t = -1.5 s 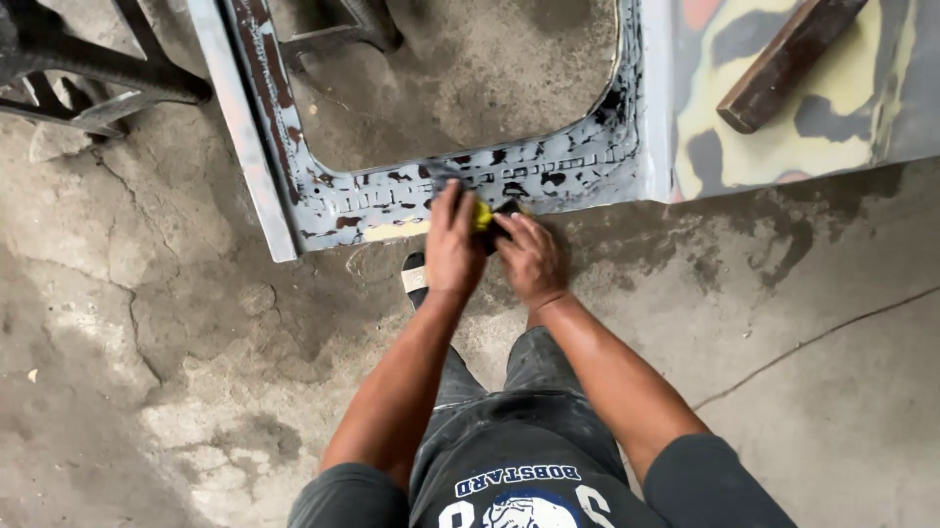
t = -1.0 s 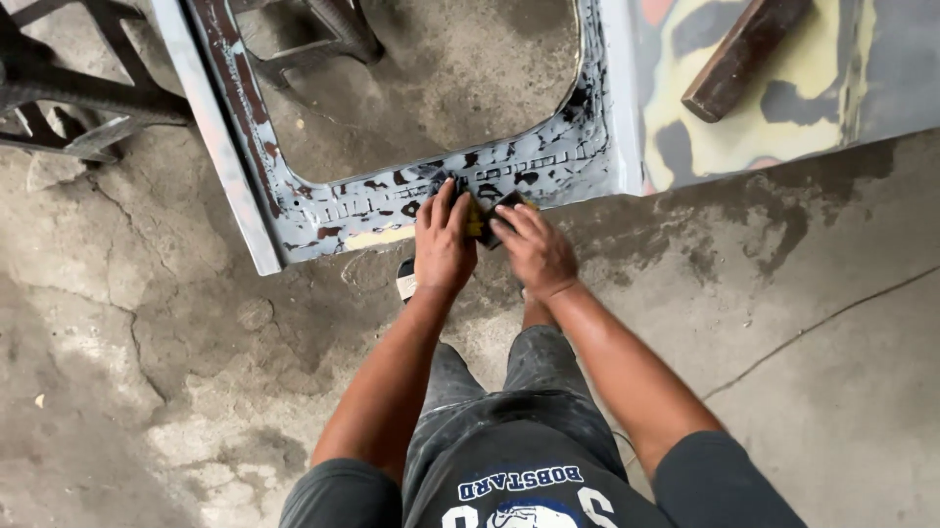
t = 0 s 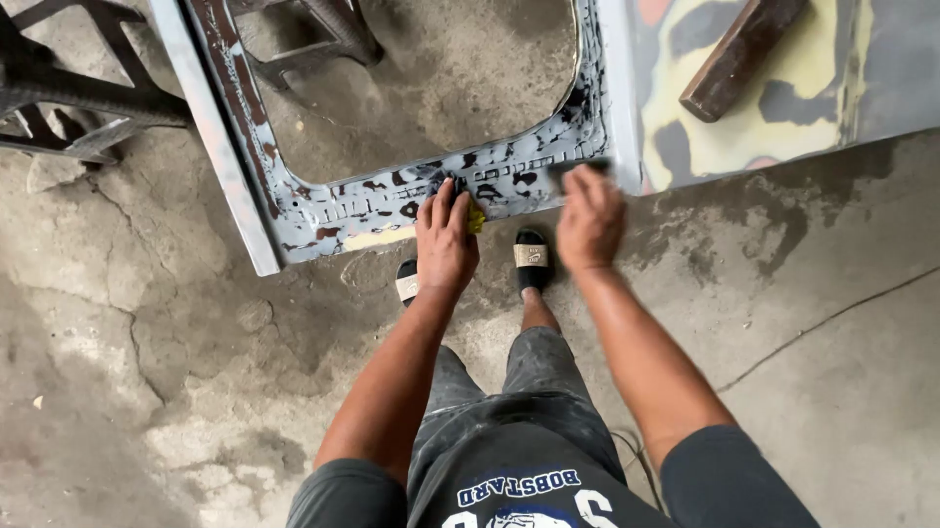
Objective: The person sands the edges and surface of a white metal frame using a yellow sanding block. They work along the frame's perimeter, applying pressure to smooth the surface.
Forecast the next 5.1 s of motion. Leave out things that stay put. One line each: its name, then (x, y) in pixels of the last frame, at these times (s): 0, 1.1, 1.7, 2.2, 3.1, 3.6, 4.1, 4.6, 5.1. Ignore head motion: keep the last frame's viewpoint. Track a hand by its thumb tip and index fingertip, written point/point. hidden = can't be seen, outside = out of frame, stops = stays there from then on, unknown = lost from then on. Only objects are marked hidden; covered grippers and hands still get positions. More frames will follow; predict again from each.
yellow and gray cloth: (470, 210) (488, 167) (461, 189) (446, 183) (380, 215) (539, 157) (541, 158) (540, 158) (531, 156)
gray sandpaper piece: (577, 175) (557, 201) (513, 206) (455, 200) (330, 192) (470, 198) (450, 212) (431, 207) (391, 212)
left hand: (464, 230)/(466, 192) (485, 190)/(468, 152) (459, 210)/(434, 176) (469, 251)/(446, 204) (344, 230)/(328, 197) (457, 239)/(461, 201) (429, 254)/(444, 218) (427, 247)/(434, 211) (398, 256)/(408, 214)
right hand: (561, 196)/(556, 183) (567, 204)/(558, 193) (520, 199)/(509, 190) (462, 207)/(448, 205) (422, 225)/(392, 202) (540, 172)/(546, 137) (539, 173)/(546, 136) (536, 170)/(545, 135) (530, 175)/(535, 138)

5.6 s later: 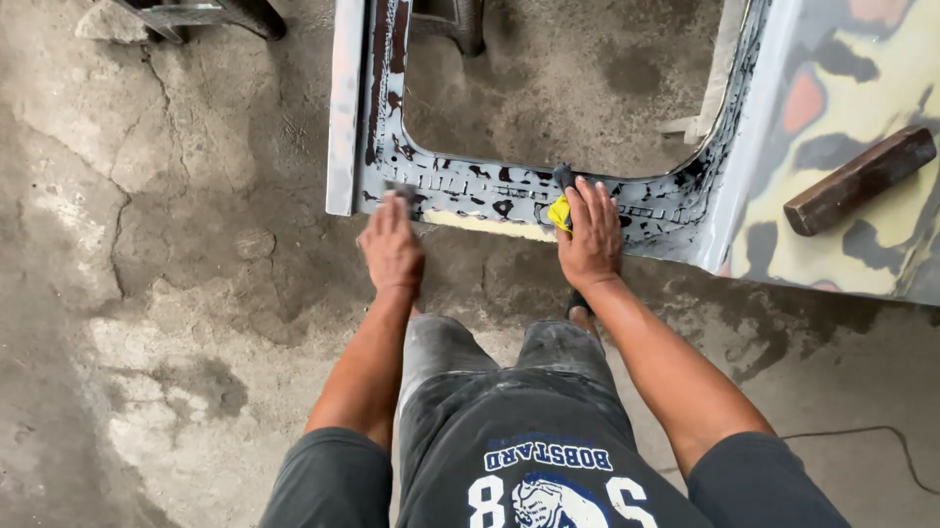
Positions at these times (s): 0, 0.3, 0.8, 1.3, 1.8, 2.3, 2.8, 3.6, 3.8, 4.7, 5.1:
yellow and gray cloth: (561, 207) (559, 203) (560, 202) (558, 203) (557, 204) (556, 206) (557, 207) (555, 205) (556, 204) (530, 206) (410, 176)
gray sandpaper piece: (402, 197) (497, 215) (489, 216) (425, 214) (404, 197) (426, 195) (441, 206) (418, 201) (493, 215) (405, 196) (356, 187)
left hand: (419, 229)/(424, 200) (467, 246)/(480, 213) (456, 255)/(472, 220) (430, 253)/(442, 215) (420, 240)/(420, 199) (444, 232)/(444, 196) (450, 234)/(458, 204) (436, 234)/(436, 204) (482, 246)/(492, 219) (406, 230)/(406, 196) (364, 213)/(358, 177)
right hand: (557, 228)/(568, 189) (558, 220)/(569, 187) (556, 221)/(569, 187) (556, 220)/(568, 186) (555, 225)/(562, 186) (556, 225)/(563, 186) (555, 227)/(562, 187) (555, 224)/(566, 187) (555, 224)/(565, 185) (529, 221)/(535, 185) (409, 199)/(391, 164)

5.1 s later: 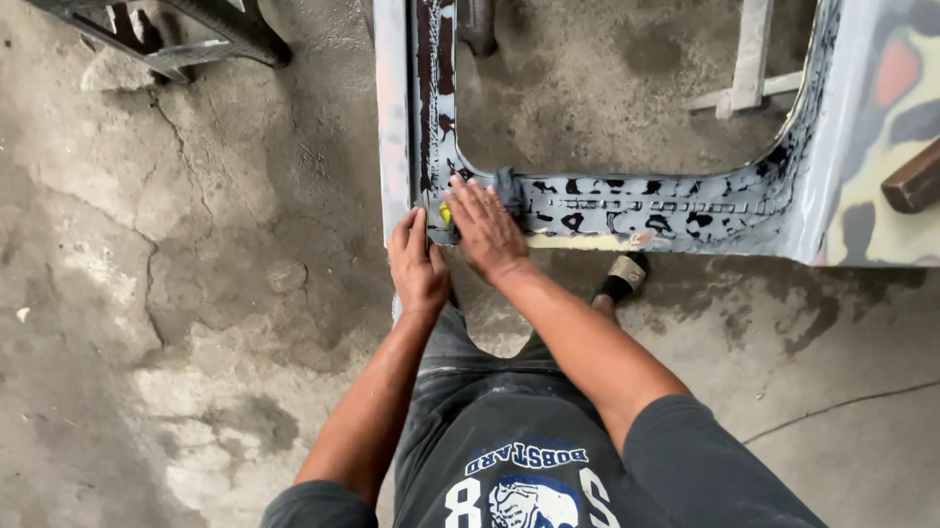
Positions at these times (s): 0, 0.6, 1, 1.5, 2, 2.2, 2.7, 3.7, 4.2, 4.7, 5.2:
yellow and gray cloth: (473, 201) (688, 205) (678, 202) (498, 215) (623, 216) (620, 213) (620, 210) (591, 214) (580, 210) (569, 207) (566, 207)
gray sandpaper piece: (421, 221) (483, 209) (477, 224) (449, 224) (529, 232) (470, 231) (492, 237) (469, 234) (473, 226) (479, 228) (434, 214)
left hand: (432, 247)/(423, 211) (489, 253)/(483, 214) (477, 261)/(475, 224) (451, 263)/(455, 227) (514, 268)/(528, 236) (485, 264)/(492, 231) (497, 274)/(504, 239) (482, 270)/(490, 238) (467, 256)/(471, 221) (467, 264)/(484, 229) (457, 251)/(463, 220)
right hand: (473, 225)/(452, 191) (689, 228)/(686, 189) (667, 217)/(688, 186) (521, 231)/(508, 208) (630, 229)/(629, 195) (626, 229)/(627, 197) (625, 228)/(625, 195) (596, 231)/(594, 202) (575, 226)/(583, 198) (565, 225)/(571, 192) (567, 224)/(570, 194)

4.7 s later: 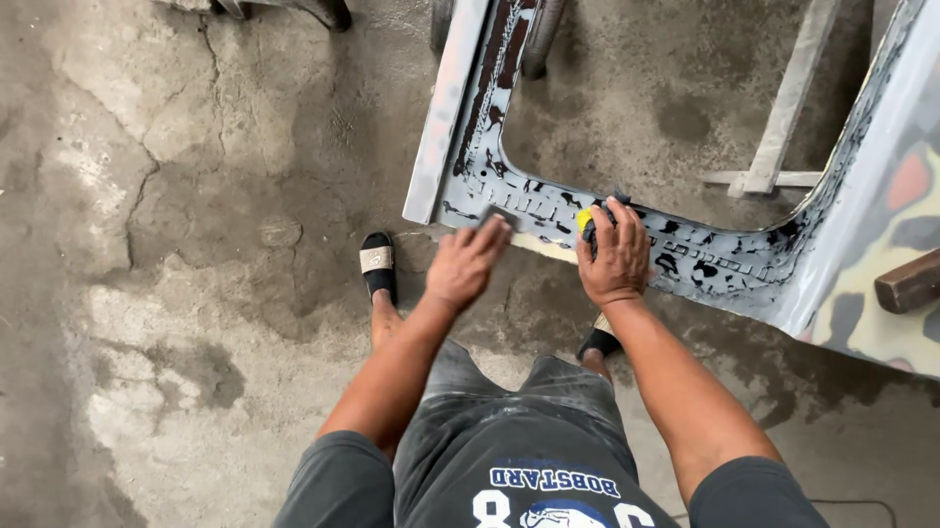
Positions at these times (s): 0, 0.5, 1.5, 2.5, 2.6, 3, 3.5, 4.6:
gray sandpaper piece: (496, 221) (456, 197) (486, 169) (529, 195) (511, 192) (479, 178) (529, 199) (525, 186)
left hand: (475, 253)/(501, 224) (468, 240)/(482, 211) (488, 212)/(508, 179) (497, 223)/(521, 191) (489, 215)/(512, 180) (476, 209)/(486, 175) (509, 223)/(515, 192) (509, 210)/(517, 176)
right hand: (579, 239)/(594, 207) (580, 239)/(592, 209) (595, 245)/(597, 211) (592, 246)/(596, 212) (592, 248)/(596, 213) (593, 247)/(598, 212) (592, 247)/(598, 208) (581, 264)/(587, 221)

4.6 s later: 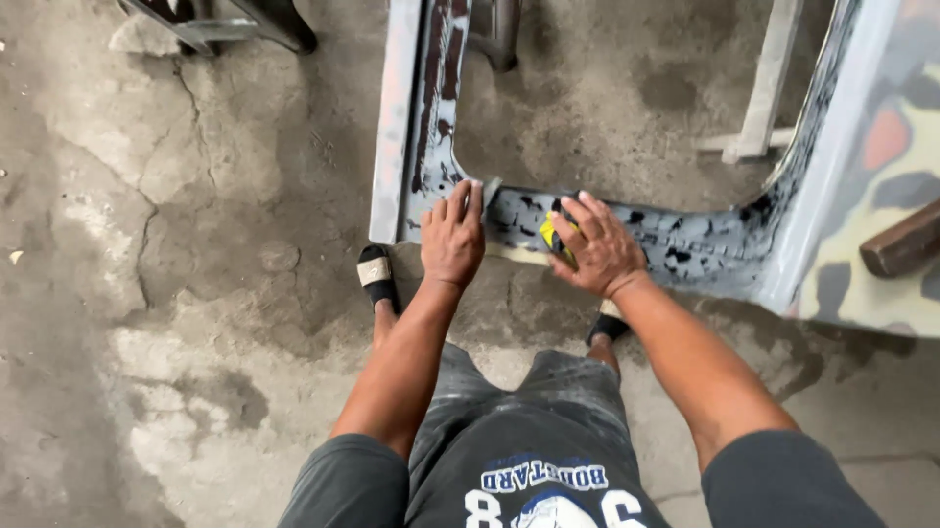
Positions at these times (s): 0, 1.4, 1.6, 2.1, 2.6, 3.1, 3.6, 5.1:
yellow and gray cloth: (554, 233) (550, 231) (552, 233) (550, 230) (552, 229) (549, 227) (552, 228) (498, 191)
gray sandpaper piece: (479, 194) (432, 185) (464, 201) (484, 204) (494, 205) (456, 193) (431, 215) (429, 231)
left hand: (466, 219)/(468, 184) (446, 210)/(445, 180) (466, 226)/(469, 193) (474, 210)/(466, 189) (493, 234)/(499, 205) (477, 223)/(470, 190) (436, 244)/(431, 207) (435, 250)/(432, 224)
right hand: (548, 263)/(546, 221) (548, 258)/(550, 215) (549, 258)/(551, 214) (549, 258)/(549, 215) (549, 256)/(549, 212) (549, 256)/(551, 213) (554, 245)/(554, 206) (500, 221)/(490, 202)

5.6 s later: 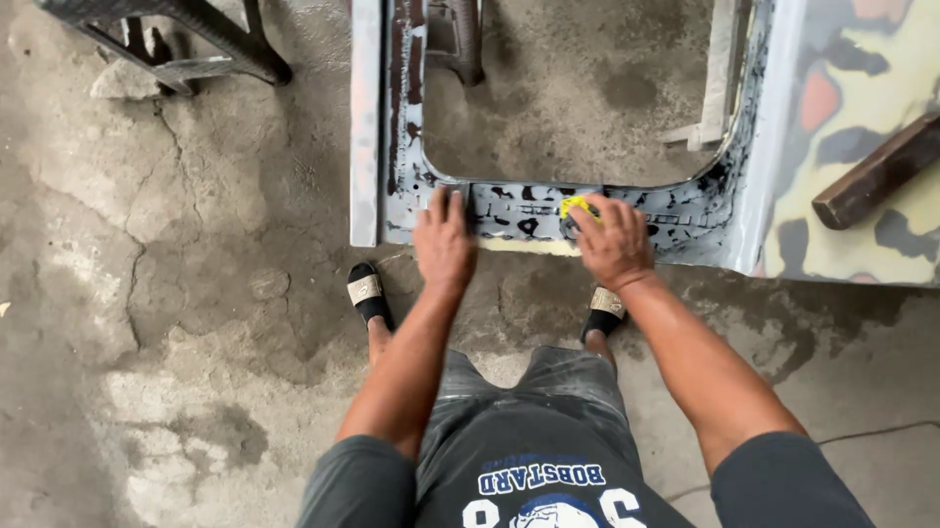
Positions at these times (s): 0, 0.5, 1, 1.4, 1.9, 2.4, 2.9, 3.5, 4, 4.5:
gray sandpaper piece: (455, 197) (475, 196) (498, 214) (526, 213) (529, 205) (477, 207) (443, 199) (533, 204) (541, 208) (509, 231)
left hand: (460, 229)/(457, 193) (484, 227)/(480, 189) (489, 234)/(491, 201) (511, 235)/(513, 203) (515, 229)/(516, 201) (491, 225)/(493, 202) (466, 220)/(461, 201) (519, 229)/(520, 197) (520, 232)/(527, 204) (490, 260)/(499, 224)

